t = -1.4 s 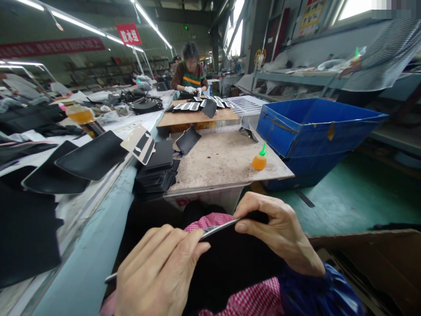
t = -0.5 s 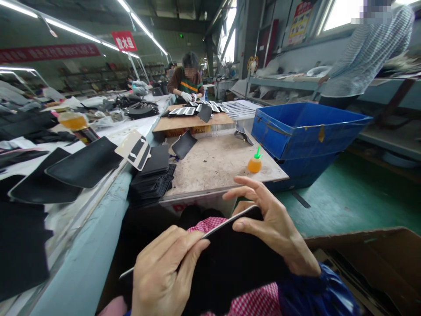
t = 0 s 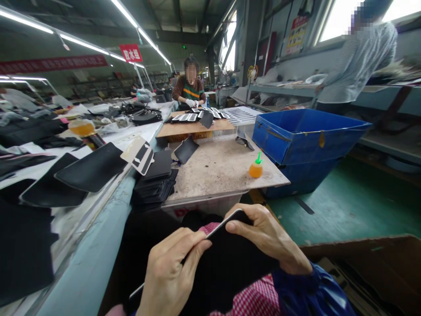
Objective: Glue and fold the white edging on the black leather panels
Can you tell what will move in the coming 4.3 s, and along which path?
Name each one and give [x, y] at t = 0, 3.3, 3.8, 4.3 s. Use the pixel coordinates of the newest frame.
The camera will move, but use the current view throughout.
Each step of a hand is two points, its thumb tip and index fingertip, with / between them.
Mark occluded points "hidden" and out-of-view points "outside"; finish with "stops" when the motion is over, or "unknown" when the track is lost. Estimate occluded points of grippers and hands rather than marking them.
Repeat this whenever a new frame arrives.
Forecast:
black leather panel with white edging: [220, 266] [112, 139] stops
black leather panel with gold fittings: [186, 149] [185, 143] [192, 145] [199, 163]
right hand: [223, 222]/[227, 230] [173, 150]/[182, 147] [199, 141]/[197, 146] [227, 162]/[223, 165]

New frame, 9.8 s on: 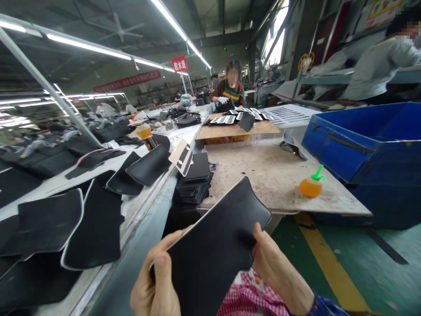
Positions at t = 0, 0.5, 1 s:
black leather panel with gold fittings: [214, 246] [233, 242] [237, 246]
left hand: [160, 247]/[170, 236] [192, 239]/[190, 229] [207, 251]/[206, 268]
right hand: [254, 221]/[236, 219] [253, 228]/[247, 221] [263, 247]/[254, 228]

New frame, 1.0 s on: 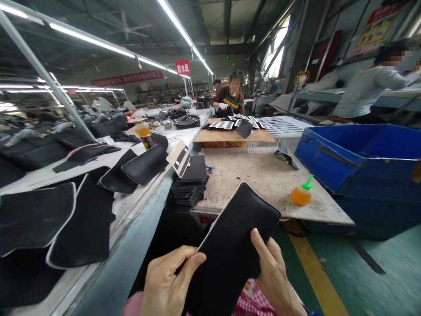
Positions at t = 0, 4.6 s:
black leather panel with gold fittings: [230, 248] [221, 211]
left hand: [201, 252]/[199, 268] [210, 217]/[201, 207]
right hand: [255, 251]/[247, 232] [219, 213]/[212, 204]

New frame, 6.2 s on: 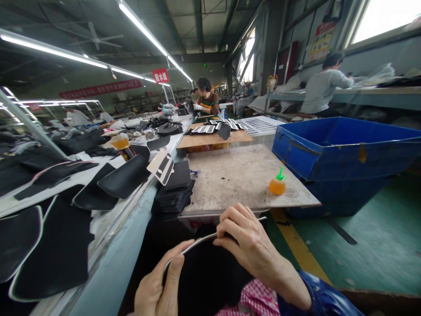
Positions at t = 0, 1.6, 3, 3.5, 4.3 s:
black leather panel with gold fittings: [210, 272] [194, 254] [195, 268] [196, 271] [191, 269]
right hand: [214, 236]/[220, 238] [189, 251]/[185, 224] [189, 242]/[198, 242] [189, 240]/[197, 242] [195, 233]/[195, 244]

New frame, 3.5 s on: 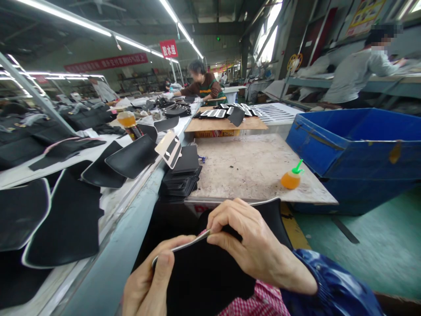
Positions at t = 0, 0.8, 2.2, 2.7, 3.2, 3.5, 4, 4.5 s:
black leather panel with gold fittings: [214, 266] [209, 264] [221, 282] [217, 282] [218, 269] [224, 268] [232, 264] [250, 300]
left hand: [169, 246]/[182, 242] [169, 244]/[188, 242] [186, 261]/[193, 267] unknown
right hand: [206, 232]/[216, 236] [213, 225]/[214, 238] [213, 252]/[212, 240] [209, 251]/[213, 247] [219, 236]/[214, 217] [236, 231]/[239, 231] [238, 230]/[233, 216] [244, 258]/[245, 255]

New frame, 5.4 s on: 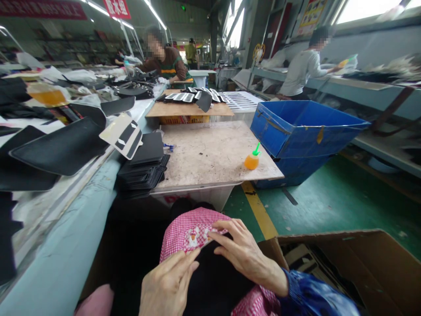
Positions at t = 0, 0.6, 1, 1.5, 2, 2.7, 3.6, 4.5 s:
black leather panel with gold fittings: [214, 281] [214, 280] [207, 271] [215, 294] [213, 294] stops
left hand: [194, 263]/[199, 249] [194, 261]/[198, 252] [192, 263]/[202, 256] [199, 269]/[203, 263] [193, 266]/[206, 255] [188, 273]/[206, 260] [191, 266]/[202, 245] [195, 269]/[200, 265]
right hand: [216, 248]/[209, 238] [215, 253]/[208, 246] [212, 252]/[207, 249] [218, 263]/[221, 265] [212, 256]/[212, 260] [210, 256]/[211, 260] [211, 256]/[212, 261] [209, 255]/[211, 256]

